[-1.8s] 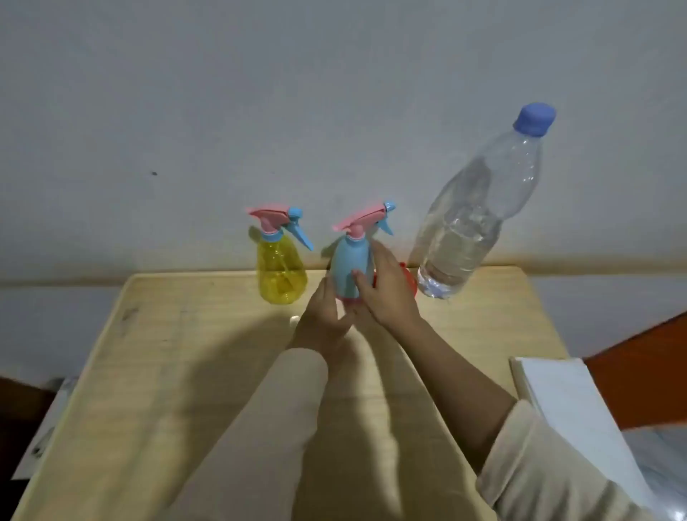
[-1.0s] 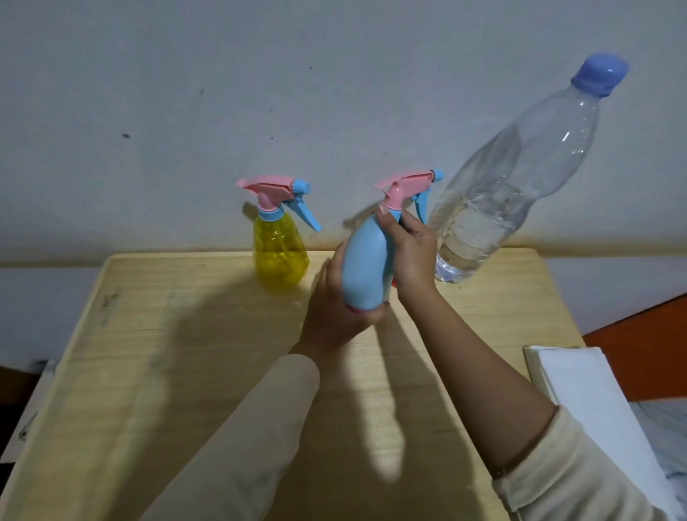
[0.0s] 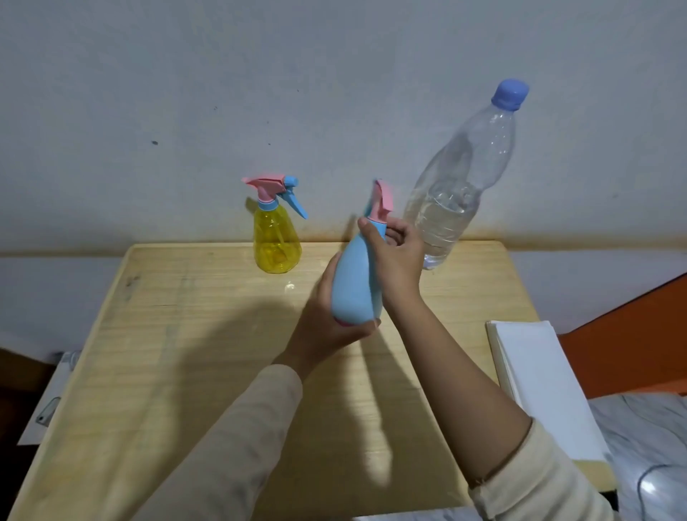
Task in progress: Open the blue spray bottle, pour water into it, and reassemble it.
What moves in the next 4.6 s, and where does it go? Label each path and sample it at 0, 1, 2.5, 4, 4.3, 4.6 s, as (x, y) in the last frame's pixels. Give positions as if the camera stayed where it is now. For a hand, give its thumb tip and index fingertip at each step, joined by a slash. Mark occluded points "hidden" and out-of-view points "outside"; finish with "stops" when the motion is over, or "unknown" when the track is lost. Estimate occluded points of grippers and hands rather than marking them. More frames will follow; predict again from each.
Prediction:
blue spray bottle body: (356, 279) (352, 277) (307, 298) (294, 308) stops
pink and blue spray head with tube: (381, 202) (363, 191) (419, 108) (352, 311) stops
red funnel: (386, 248) (386, 248) (386, 248) (379, 253) stops
left hand: (381, 321)/(346, 252) (379, 319)/(338, 248) (326, 338)/(288, 272) (314, 322)/(265, 282) (309, 327)/(269, 282) (309, 328)/(271, 282)
right hand: (364, 219)/(376, 221) (362, 218)/(366, 209) (396, 137)/(382, 135) (362, 265)/(384, 246) stops

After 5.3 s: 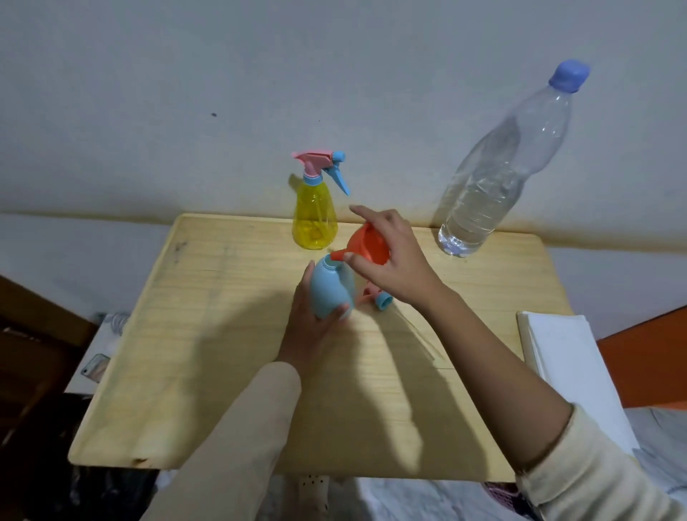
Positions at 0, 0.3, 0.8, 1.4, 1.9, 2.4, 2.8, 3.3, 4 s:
blue spray bottle body: (332, 288) (333, 294) (325, 300) (324, 285) stops
red funnel: (367, 245) (337, 240) (317, 246) (332, 247) stops
large clear water bottle: (505, 172) (505, 172) (505, 172) (505, 172) (505, 172) (513, 170) (542, 198) (585, 338) (593, 361)
blue bottle cap: (570, 75) (570, 75) (570, 75) (570, 75) (570, 75) (560, 75) (612, 100) outside outside
left hand: (350, 305)/(314, 263) (350, 302)/(316, 266) (348, 304)/(320, 265) (353, 334)/(337, 312) (530, 221)/(484, 172) (568, 132)/(534, 87) (615, 158)/(588, 99) outside/(646, 236) outside
right hand: (341, 254)/(350, 206) (310, 260)/(317, 200) (294, 257)/(306, 215) (397, 288)/(399, 228) (522, 271)/(538, 228) (485, 193)/(508, 169) (506, 220)/(534, 199) (549, 361)/(577, 312) (593, 363)/(647, 271)

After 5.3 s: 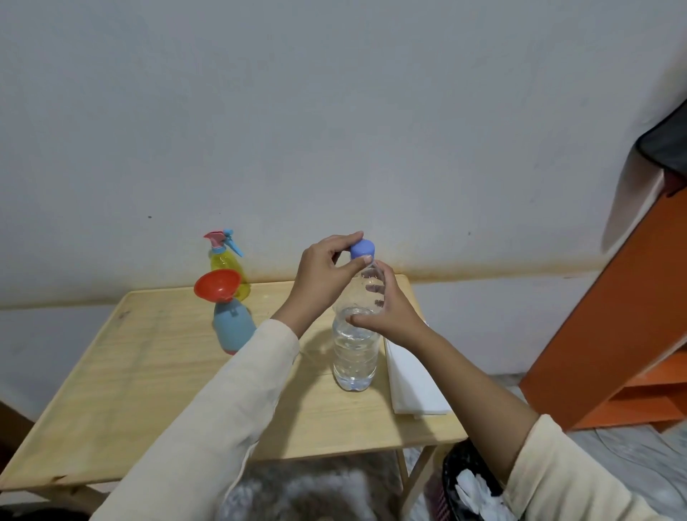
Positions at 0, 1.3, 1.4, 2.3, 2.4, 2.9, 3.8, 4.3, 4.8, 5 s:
large clear water bottle: (357, 322) (354, 316) (354, 314) (359, 309) (356, 307) (302, 306) (317, 305) (318, 301) stops
blue bottle cap: (363, 250) (288, 375) (287, 389) (282, 387) stops
left hand: (367, 255)/(362, 231) (297, 380)/(290, 366) (294, 400)/(289, 386) (380, 311)/(341, 259) (372, 304)/(338, 252) (283, 281)/(241, 259) (264, 289)/(244, 288) (261, 291)/(245, 293) stops
right hand: (348, 317)/(367, 264) (342, 318)/(368, 265) (340, 318)/(369, 265) (334, 354)/(369, 298) (333, 347)/(367, 300) (301, 342)/(314, 282) (319, 329)/(308, 274) (319, 322)/(304, 270) (322, 317)/(305, 267) (321, 317)/(304, 267)

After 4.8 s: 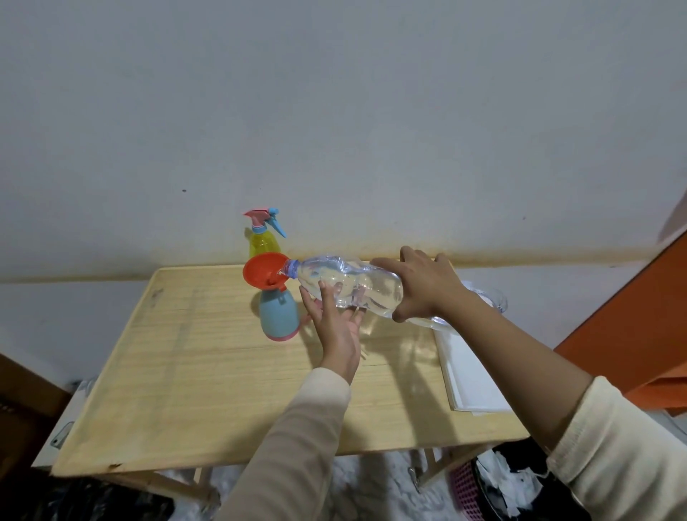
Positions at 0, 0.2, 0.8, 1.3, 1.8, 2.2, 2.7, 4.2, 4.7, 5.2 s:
red funnel: (265, 271) (265, 271) (265, 271) (265, 271) (265, 271) (265, 271) (265, 271) (265, 271) (266, 256) (356, 288)
large clear water bottle: (386, 290) (386, 289) (389, 291) (380, 301) (397, 280) (429, 253) (439, 263) (433, 271) stops
left hand: (326, 281)/(305, 284) (326, 280)/(304, 283) (328, 281)/(305, 283) (329, 280)/(305, 281) (386, 244)/(350, 217) (443, 233)/(421, 190) (461, 254)/(440, 212) (270, 320)/(258, 311) (282, 308)/(272, 297) (282, 304)/(269, 293)
right hand: (392, 314)/(371, 257) (391, 314)/(370, 257) (394, 316)/(373, 259) (388, 327)/(373, 266) (386, 317)/(412, 254) (401, 290)/(447, 241) (408, 293)/(446, 257) (267, 289)/(290, 253) (248, 273)/(275, 242) (340, 300)/(370, 275)

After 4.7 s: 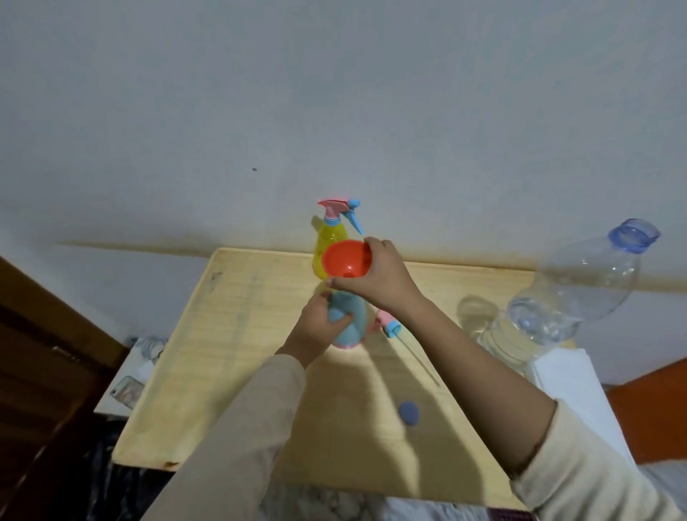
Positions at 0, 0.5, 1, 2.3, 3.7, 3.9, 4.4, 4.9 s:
blue spray bottle body: (348, 317) (346, 317) (345, 316) (348, 316) (350, 314) (352, 307) (355, 286) (361, 282)
pink and blue spray head with tube: (386, 321) (386, 321) (386, 321) (385, 183) (363, 262) (376, 248) (379, 219) (383, 197)
red funnel: (347, 260) (442, 305) (441, 328) (450, 329) stops
left hand: (354, 319)/(342, 302) (355, 315)/(336, 295) (354, 317)/(335, 292) (349, 316)/(335, 292) (365, 329)/(335, 284) (367, 327)/(343, 277) (366, 305)/(340, 244) (376, 307)/(345, 236)
right hand: (327, 280)/(356, 243) (422, 318)/(458, 290) (422, 331)/(457, 309) (357, 204)/(367, 195) (341, 284)/(350, 269) (348, 265)/(352, 262) (360, 236)/(366, 224) (365, 235)/(382, 220)

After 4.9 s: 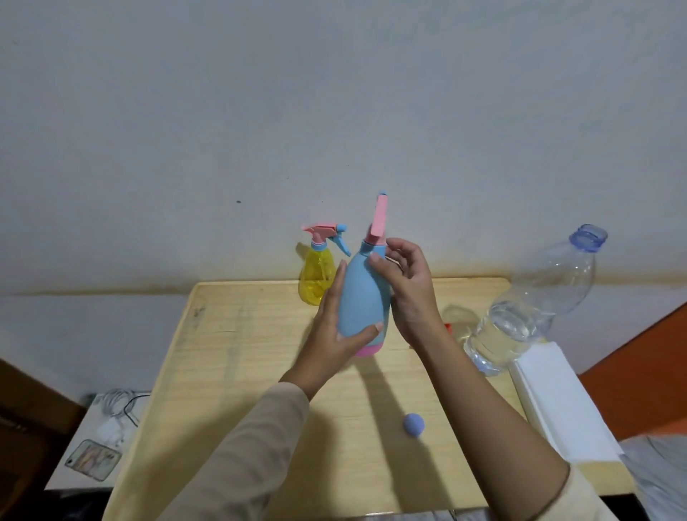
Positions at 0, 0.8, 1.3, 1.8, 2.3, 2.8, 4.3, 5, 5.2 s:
blue spray bottle body: (364, 301) (369, 318) (373, 318) (385, 327) (390, 359) (390, 402) (326, 451) (323, 467) (319, 469)
pink and blue spray head with tube: (379, 220) (399, 236) (408, 242) (420, 241) (402, 271) (389, 301) (285, 365) (284, 373) (285, 371)
left hand: (384, 322)/(346, 258) (390, 342)/(351, 273) (400, 346)/(356, 278) (407, 359)/(369, 281) (417, 384)/(381, 330) (429, 415)/(374, 365) (232, 471)/(221, 468) (246, 454)/(230, 462) (248, 457)/(228, 463)
right hand: (369, 256)/(380, 241) (378, 261)/(368, 259) (379, 260)/(376, 278) (404, 261)/(382, 268) (384, 295)/(392, 303) (361, 307)/(366, 308) (280, 382)/(285, 383) (284, 391)/(282, 393) (283, 389)/(287, 391)

